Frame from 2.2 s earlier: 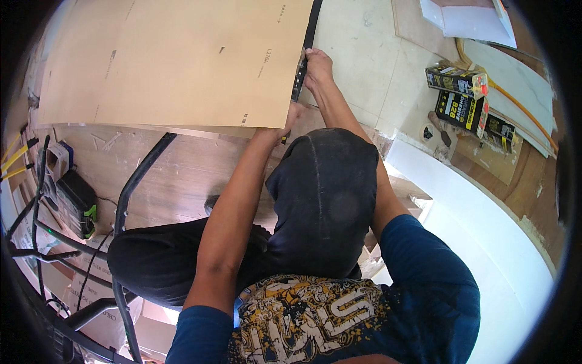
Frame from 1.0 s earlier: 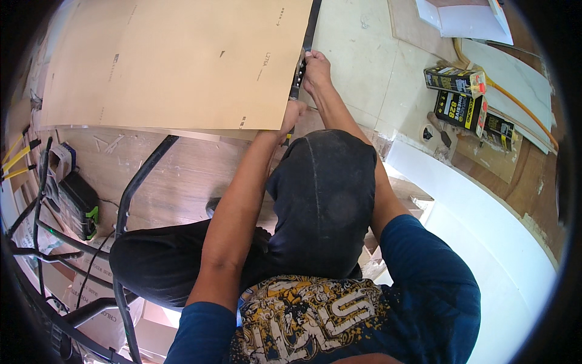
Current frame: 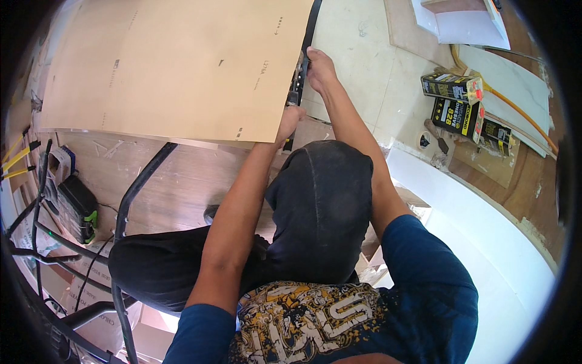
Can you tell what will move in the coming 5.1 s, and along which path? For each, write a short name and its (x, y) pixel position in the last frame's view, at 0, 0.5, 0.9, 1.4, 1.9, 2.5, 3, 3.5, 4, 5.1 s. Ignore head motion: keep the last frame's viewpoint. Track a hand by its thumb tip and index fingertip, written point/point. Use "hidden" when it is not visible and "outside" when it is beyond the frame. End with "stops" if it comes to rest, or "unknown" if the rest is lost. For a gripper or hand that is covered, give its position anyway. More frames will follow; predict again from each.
black and yellow tin snips: (296, 87) (295, 88) (294, 86) (296, 86) (295, 80) (292, 82) (298, 77) (298, 74) (298, 73) (303, 69)
large tan laminate sheet: (173, 70) (173, 71) (173, 70) (175, 69) (172, 64) (171, 68) (175, 67) (174, 64) (174, 65) (180, 59)
long black laminate strip: (307, 44) (308, 43) (306, 43) (309, 44) (307, 40) (300, 65) (306, 60) stops
left hand: (299, 114)/(293, 114) (298, 116)/(294, 120) (297, 111)/(293, 116) (295, 111)/(291, 119) (294, 107)/(288, 110) (296, 108)/(292, 113) (297, 103)/(292, 107) (299, 102)/(292, 106) (300, 95)/(291, 106) (296, 90)/(290, 98)
right hand: (306, 49)/(302, 49) (304, 50)/(300, 49) (303, 48)/(299, 48) (307, 47)/(302, 47) (306, 48)/(301, 49) (307, 42)/(303, 45) (309, 35)/(307, 35) stops

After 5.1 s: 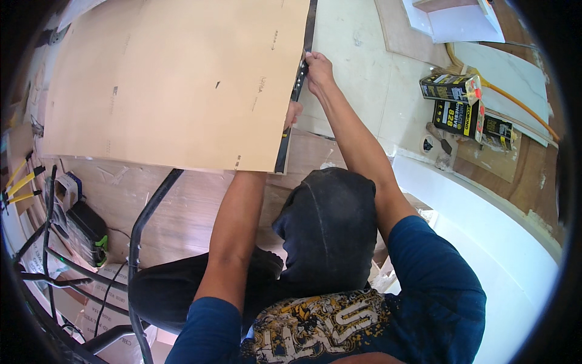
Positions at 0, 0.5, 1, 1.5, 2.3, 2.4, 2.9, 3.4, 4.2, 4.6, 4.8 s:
black and yellow tin snips: (297, 87) (297, 83) (298, 80) (294, 78) (296, 76) (295, 76) (298, 74) (293, 59) (295, 81) (299, 81) (300, 78)
large tan laminate sheet: (175, 86) (174, 83) (172, 83) (169, 87) (170, 89) (170, 88) (175, 87) (166, 72) (173, 101) stops
left hand: (293, 110)/(288, 117) (297, 107)/(292, 114) (293, 106)/(288, 111) (298, 102)/(294, 108) (302, 98)/(299, 100) (302, 98)/(298, 98) (302, 94)/(298, 99) (299, 78)/(296, 79) (306, 102)/(298, 99) stops
right hand: (301, 51)/(299, 51) (305, 39)/(301, 38) (300, 36)/(298, 33) (302, 37)/(300, 35) (305, 37)/(301, 35) (304, 36)/(301, 35) (302, 39)/(300, 38) (307, 17)/(304, 22) (297, 42)/(296, 43) stops

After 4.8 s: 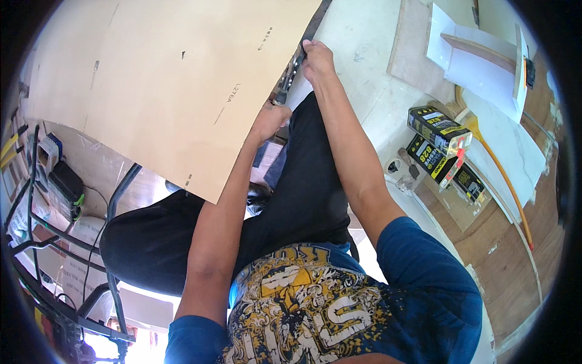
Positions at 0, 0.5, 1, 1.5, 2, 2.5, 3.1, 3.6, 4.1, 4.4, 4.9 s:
black and yellow tin snips: (285, 88) (284, 82) (279, 79) (278, 77) (278, 75) (284, 75) (286, 76) (288, 70) (291, 63) (293, 65) (288, 62)
large tan laminate sheet: (159, 77) (159, 74) (159, 68) (156, 69) (158, 65) (158, 69) (159, 67) (160, 64) stops
long black laminate strip: (296, 68) (294, 65) (284, 83) (282, 84) (285, 79) (286, 83) (286, 84) (284, 80) (285, 75) (287, 78) (281, 75)
left hand: (284, 117)/(279, 107) (283, 111)/(278, 95) (279, 107)/(271, 96) (279, 107)/(271, 95) (275, 99)/(265, 73) (278, 96)/(268, 85) (284, 104)/(275, 89) (282, 94)/(278, 92) (286, 88)/(283, 71) (287, 90)/(285, 72) (285, 86)/(283, 68)
right hand: (302, 39)/(300, 37) (301, 39)/(302, 37) (300, 39)/(302, 38) (301, 40)/(302, 38) (303, 32)/(301, 31) (311, 30)/(309, 29) (310, 30)/(308, 28) (308, 29)/(306, 28) stops

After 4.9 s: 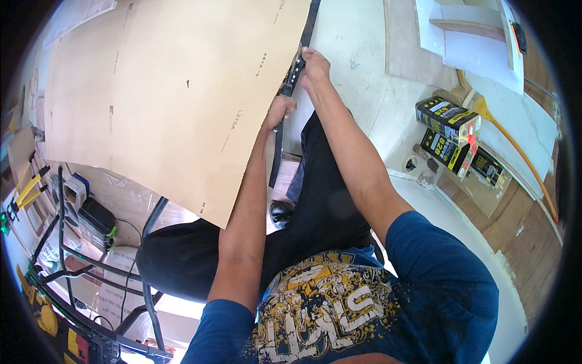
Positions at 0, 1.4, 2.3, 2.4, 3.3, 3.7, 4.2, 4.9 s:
black and yellow tin snips: (290, 83) (291, 79) (296, 72) (297, 71) (299, 64) stops
long black laminate strip: (288, 95) (291, 90) (294, 85) (295, 83) (298, 76) (297, 77) (296, 72) (292, 102)
left hand: (292, 106)/(287, 89) (289, 105)/(285, 101) (295, 95)/(292, 92) (295, 95)/(292, 91) (302, 86)/(298, 75) (303, 87)/(300, 81) (300, 83)/(296, 76) (298, 84)/(293, 79)
right hand: (301, 48)/(301, 46) (307, 29)/(304, 28) (309, 34)/(311, 33) (309, 34)/(311, 32) (309, 33)/(312, 31) (310, 32)/(311, 30) (308, 32)/(308, 30) (314, 18)/(312, 16)

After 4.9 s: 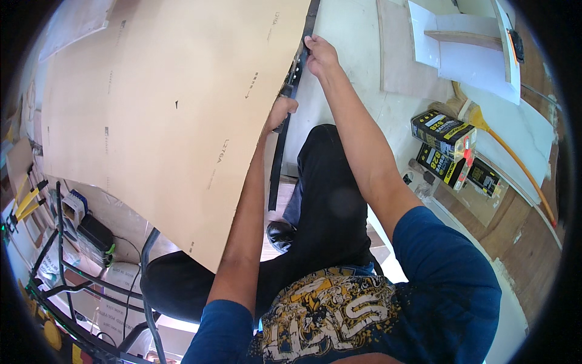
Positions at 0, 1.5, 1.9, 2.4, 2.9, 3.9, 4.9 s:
black and yellow tin snips: (289, 85) (288, 83) (283, 71) (287, 75) (287, 72) (292, 68) (291, 70)
large tan laminate sheet: (166, 114) (166, 110) (157, 106) (161, 99) (163, 100) stops
long black laminate strip: (285, 123) (284, 120) (284, 113) (271, 128) (271, 128) (294, 112) (291, 116)
left hand: (289, 108)/(285, 102) (286, 106)/(281, 98) (287, 96)/(282, 91) (287, 95)/(284, 87) (289, 94)/(286, 89) (296, 90)/(290, 78) (296, 91)/(293, 89)
right hand: (305, 36)/(304, 33) (303, 35)/(301, 31) (304, 32)/(300, 28) (305, 32)/(303, 28) (301, 34)/(302, 30) (308, 23)/(304, 22) (306, 23)/(306, 21)

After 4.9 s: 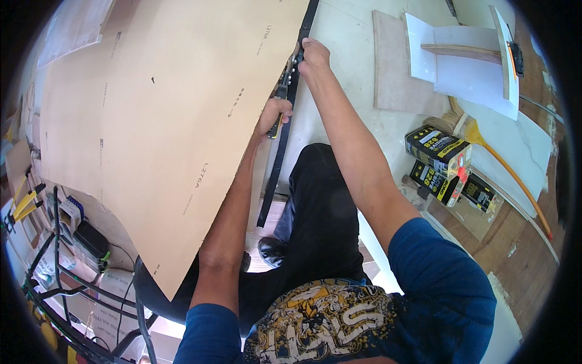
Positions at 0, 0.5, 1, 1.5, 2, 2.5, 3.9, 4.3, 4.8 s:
black and yellow tin snips: (284, 88) (286, 84) (287, 81) (286, 79) (289, 76) (288, 74) (288, 68) stops
long black laminate strip: (285, 132) (279, 135) (277, 136) (276, 136) (277, 134) (280, 130) (277, 130) (271, 129) (269, 131)
left hand: (288, 110)/(286, 108) (292, 106)/(289, 102) (293, 101)/(288, 99) (295, 97)/(290, 94) (297, 93)/(294, 97) (296, 90)/(292, 84) (295, 88)/(291, 84) stops

